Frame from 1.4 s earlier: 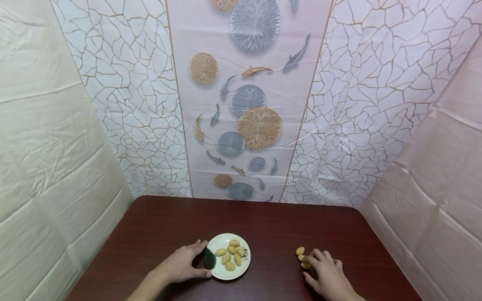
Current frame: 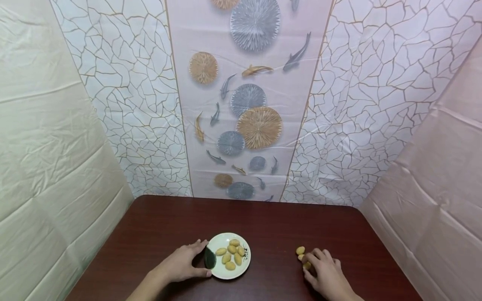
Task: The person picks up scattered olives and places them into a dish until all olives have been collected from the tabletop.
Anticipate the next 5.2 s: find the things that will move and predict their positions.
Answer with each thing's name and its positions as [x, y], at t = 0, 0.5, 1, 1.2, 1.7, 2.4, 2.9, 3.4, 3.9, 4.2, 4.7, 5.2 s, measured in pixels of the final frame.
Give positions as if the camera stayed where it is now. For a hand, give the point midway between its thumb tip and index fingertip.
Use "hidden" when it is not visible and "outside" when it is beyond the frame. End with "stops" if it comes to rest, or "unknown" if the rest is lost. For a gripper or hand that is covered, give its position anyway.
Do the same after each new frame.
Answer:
yellow-green olive: [307, 264] [301, 261] [291, 259] [285, 260] [272, 262] [255, 264] [249, 264] [244, 264] [242, 265] stops
right hand: [306, 267] [300, 264] [291, 261] [286, 262] [274, 263] [257, 264] [251, 263] [246, 262] [245, 263] [247, 262] [254, 261] [263, 260]

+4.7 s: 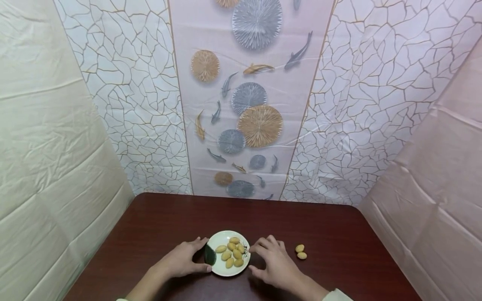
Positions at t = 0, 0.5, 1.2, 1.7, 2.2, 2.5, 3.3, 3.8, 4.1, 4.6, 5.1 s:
right hand: [254, 258] [263, 257] [274, 256] [279, 255] [284, 253] [288, 253] [295, 252] [298, 251] [299, 253] stops

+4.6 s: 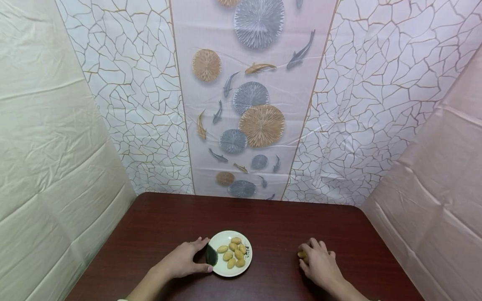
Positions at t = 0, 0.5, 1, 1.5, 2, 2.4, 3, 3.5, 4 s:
yellow-green olive: [301, 254] [301, 255] [301, 255] [292, 255] [283, 257] [275, 258] [262, 261] [252, 265] [241, 266]
right hand: [302, 255] [302, 257] [301, 256] [293, 256] [284, 257] [275, 258] [261, 262] [252, 265] [241, 267]

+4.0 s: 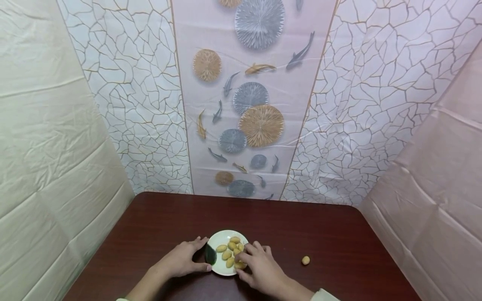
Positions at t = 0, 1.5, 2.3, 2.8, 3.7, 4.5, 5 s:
yellow-green olive: [240, 265] [228, 266] [226, 264] stops
right hand: [240, 266] [229, 266] [230, 265] [235, 264] [252, 260] [270, 258] [284, 257]

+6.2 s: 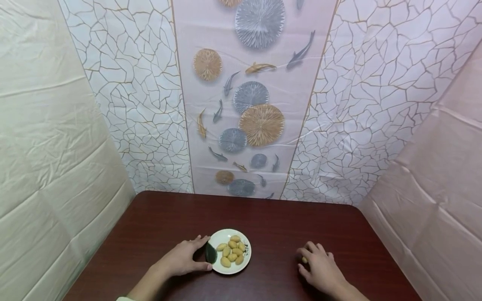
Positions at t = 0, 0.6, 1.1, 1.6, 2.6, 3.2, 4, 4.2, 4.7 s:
yellow-green olive: [304, 259] [305, 259] [304, 258] [293, 255] [265, 252] [254, 252] [247, 251] [245, 253] [244, 254]
right hand: [300, 259] [306, 259] [305, 259] [294, 256] [267, 253] [256, 253] [251, 252] [250, 250] [254, 251]

